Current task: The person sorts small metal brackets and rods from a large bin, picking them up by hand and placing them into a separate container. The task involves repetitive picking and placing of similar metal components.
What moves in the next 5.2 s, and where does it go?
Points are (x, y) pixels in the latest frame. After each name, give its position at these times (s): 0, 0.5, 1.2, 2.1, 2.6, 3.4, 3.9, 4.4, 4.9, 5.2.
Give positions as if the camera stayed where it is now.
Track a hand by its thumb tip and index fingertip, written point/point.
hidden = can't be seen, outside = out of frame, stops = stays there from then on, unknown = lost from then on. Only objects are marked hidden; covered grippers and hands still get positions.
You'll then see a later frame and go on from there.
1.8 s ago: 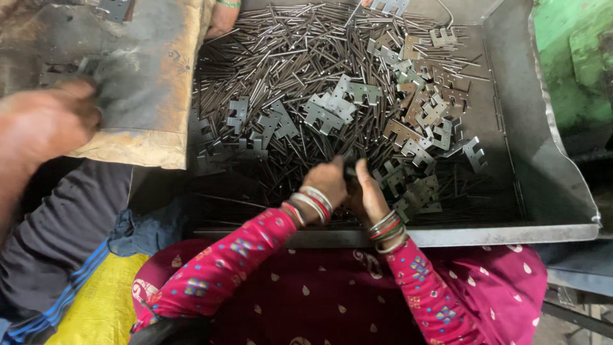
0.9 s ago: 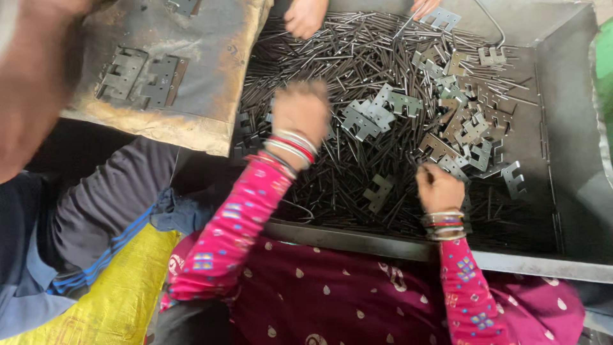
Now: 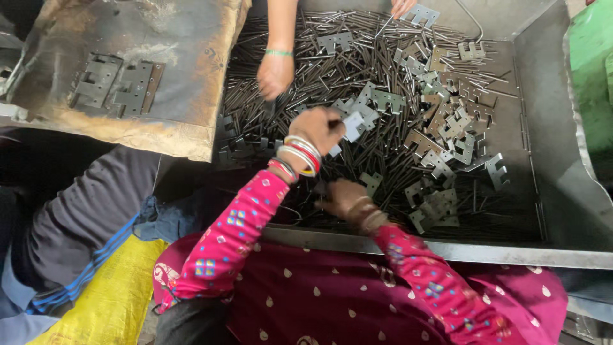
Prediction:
notched steel hinge plate: (324, 195) (409, 173) (108, 79) (108, 79) (108, 79) hidden hidden hidden hidden hidden
notched steel hinge plate: (349, 129) (340, 108) (98, 80) (98, 80) (98, 80) hidden hidden hidden hidden hidden
notched steel hinge plate: (439, 164) (439, 164) (440, 162) (458, 164) (389, 164) (359, 114) (358, 140) (162, 66) (135, 54) hidden
notched steel hinge plate: hidden hidden hidden hidden (321, 110) (325, 89) (355, 137) (155, 65) (134, 52) hidden
rusty hinge plate: (423, 144) (423, 144) (423, 144) (423, 144) (423, 144) (423, 144) (423, 144) (420, 140) (442, 138) (481, 136)
notched steel hinge plate: (306, 121) (306, 121) (306, 121) (306, 121) (306, 121) (306, 121) (306, 121) (306, 121) (304, 117) (317, 106)
left hand: (342, 127)/(338, 121) (341, 96)/(344, 94) (291, 112)/(294, 102) (286, 136)/(286, 135) (313, 107)/(310, 95) (312, 88)/(318, 81) (345, 153)/(348, 137) (177, 81)/(146, 61) (315, 139)/(320, 131) (329, 127)/(322, 120)
right hand: (321, 203)/(330, 194) (390, 176)/(388, 173) (402, 171)/(414, 163) (467, 157)/(462, 152) (411, 148)/(402, 153) (350, 122)/(352, 121) (375, 148)/(361, 150) (420, 157)/(422, 140) (448, 136)/(447, 130) (474, 125)/(468, 127)

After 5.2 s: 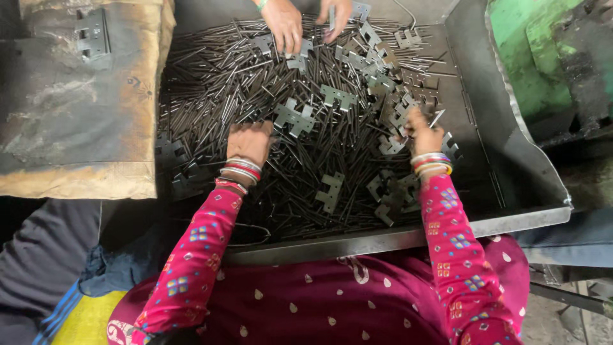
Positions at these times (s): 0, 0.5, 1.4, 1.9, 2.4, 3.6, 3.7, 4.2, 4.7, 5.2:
rusty hinge plate: (421, 123) (406, 115) (118, 62) (55, 120) (55, 120) hidden hidden hidden hidden hidden
notched steel hinge plate: (255, 123) (298, 153) (107, 64) (36, 126) (36, 126) hidden hidden hidden hidden hidden
notched steel hinge plate: hidden hidden hidden hidden (386, 141) (319, 172) (304, 162) (46, 120) (44, 133) (44, 133)
notched steel hinge plate: hidden hidden hidden hidden (168, 190) (317, 172) (302, 162) (42, 123) (32, 135) (32, 135)
notched steel hinge plate: hidden hidden hidden hidden hidden (390, 147) (390, 147) (389, 146) (383, 131) (405, 162)
notched steel hinge plate: hidden hidden hidden hidden hidden (182, 193) (182, 193) (182, 193) (182, 193) (253, 178)
left hand: (275, 139)/(267, 134) (298, 145)/(299, 139) (118, 107)/(118, 105) (239, 133)/(227, 128) (202, 165)/(199, 165) (322, 179)/(315, 162) (300, 168)/(300, 158) (68, 127)/(40, 111) (235, 193)/(234, 192) (256, 178)/(256, 165)
right hand: (414, 113)/(410, 115) (398, 119)/(402, 118) (372, 155)/(383, 147) (362, 152)/(366, 144) (375, 133)/(369, 140) (333, 157)/(311, 162) (321, 162)/(309, 158) (377, 154)/(386, 147) (410, 127)/(406, 121) (398, 159)/(393, 149)

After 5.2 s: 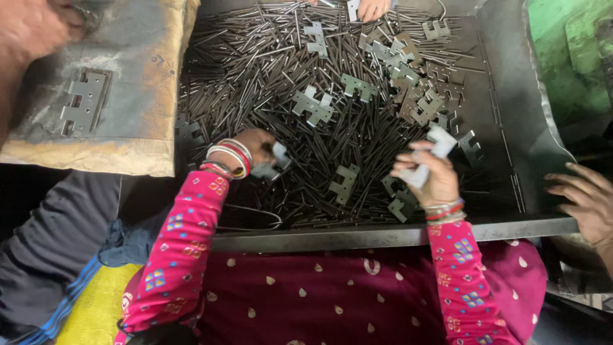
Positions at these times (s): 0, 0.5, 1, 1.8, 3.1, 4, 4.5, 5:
notched steel hinge plate: (428, 156) (347, 173) (390, 164) (187, 50) (50, 78) (50, 78) (50, 78) hidden
notched steel hinge plate: (271, 162) (290, 155) (338, 147) (190, 52) (39, 84) (39, 84) (39, 84) hidden
notched steel hinge plate: hidden hidden hidden (404, 176) (372, 155) (336, 150) (336, 157) (104, 30)
notched steel hinge plate: hidden hidden hidden hidden hidden (265, 130) (333, 157) (104, 30)
left hand: (273, 164)/(274, 150) (299, 151)/(293, 148) (344, 157)/(337, 146) (195, 82)/(198, 62) (222, 157)/(214, 152) (256, 126)/(261, 103) (341, 172)/(330, 150) (129, 77)/(119, 63)
right hand: (421, 153)/(415, 143) (342, 185)/(343, 176) (381, 156)/(368, 154) (411, 174)/(409, 168) (375, 159)/(370, 148) (330, 158)/(334, 147) (356, 147)/(339, 151) (358, 183)/(362, 165)

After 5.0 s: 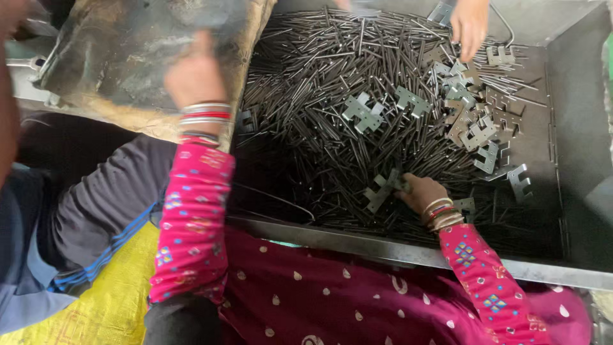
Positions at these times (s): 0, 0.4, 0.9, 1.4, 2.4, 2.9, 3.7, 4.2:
notched steel hinge plate: (203, 14) (166, 59) (166, 59) hidden hidden hidden hidden hidden
notched steel hinge plate: (198, 14) (155, 63) (155, 63) hidden hidden hidden hidden hidden
notched steel hinge plate: hidden (406, 173) (446, 129) (460, 132) (448, 179) (405, 179) (196, 78) (196, 78)
notched steel hinge plate: hidden hidden hidden hidden (365, 144) (400, 179) (177, 85) (177, 85)
notched steel hinge plate: hidden hidden hidden hidden hidden hidden (430, 191) (533, 184)
left hand: (208, 60)/(202, 46) (273, 82)/(276, 68) (244, 124)/(240, 120) (258, 107)/(243, 91) (347, 146)/(345, 139) (399, 192)/(393, 171) (302, 102)/(289, 90) (357, 173)/(360, 151)
right hand: (399, 195)/(407, 178) (405, 174)/(409, 170) (451, 154)/(463, 134) (458, 157)/(460, 144) (430, 178)/(423, 172) (406, 171)/(393, 165) (419, 203)/(432, 190) (575, 188)/(553, 175)

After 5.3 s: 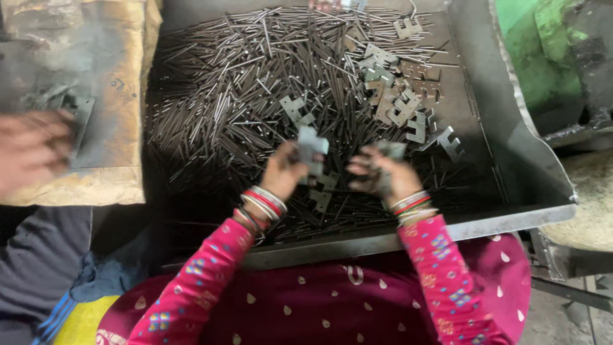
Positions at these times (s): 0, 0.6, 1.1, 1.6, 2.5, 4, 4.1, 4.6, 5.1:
notched steel hinge plate: (385, 163) (142, 83) (52, 137) (52, 137) (52, 137) hidden hidden hidden hidden
notched steel hinge plate: (309, 153) (138, 84) (35, 142) (35, 142) (35, 142) hidden hidden hidden hidden
notched steel hinge plate: hidden hidden (383, 173) (427, 150) (403, 150) (8, 129) stops
greenish notched hinge plate: (324, 192) (324, 192) (324, 192) (323, 189) (297, 187) outside stops
notched steel hinge plate: hidden hidden hidden (386, 196) (386, 196) (386, 196) (386, 196) (386, 196) (371, 192)
left hand: (309, 166)/(308, 146) (127, 111)/(129, 98) (228, 139)/(221, 128) (313, 204)/(312, 184) (293, 180)/(296, 174) (224, 153)/(217, 156) (238, 174)/(231, 175) (202, 192)/(192, 184) (247, 215)/(246, 209)
right hand: (378, 157)/(365, 152) (383, 179)/(379, 162) (384, 172)/(381, 163) (415, 144)/(407, 140) (394, 143)/(390, 143) (315, 217)/(322, 202) (315, 217)/(323, 202) (314, 214)/(323, 201) (374, 198)/(363, 180)

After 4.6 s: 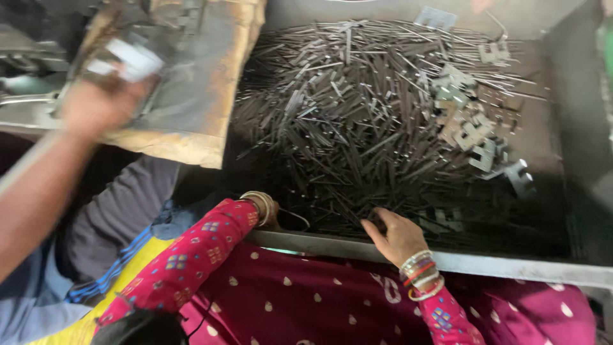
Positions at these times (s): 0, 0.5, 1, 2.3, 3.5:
notched steel hinge plate: hidden (297, 216) (322, 182) (340, 165) (247, 64)
notched steel hinge plate: (441, 220) (428, 217) (422, 210) (391, 177) (244, 65)
left hand: (266, 179)/(259, 170) (300, 209)/(300, 204) (323, 166)/(319, 171) (336, 173)/(333, 161) (233, 89)/(231, 82)
right hand: (365, 224)/(375, 213) (429, 224)/(420, 203) (416, 221)/(423, 200) (393, 186)/(394, 190) (361, 226)/(366, 208)

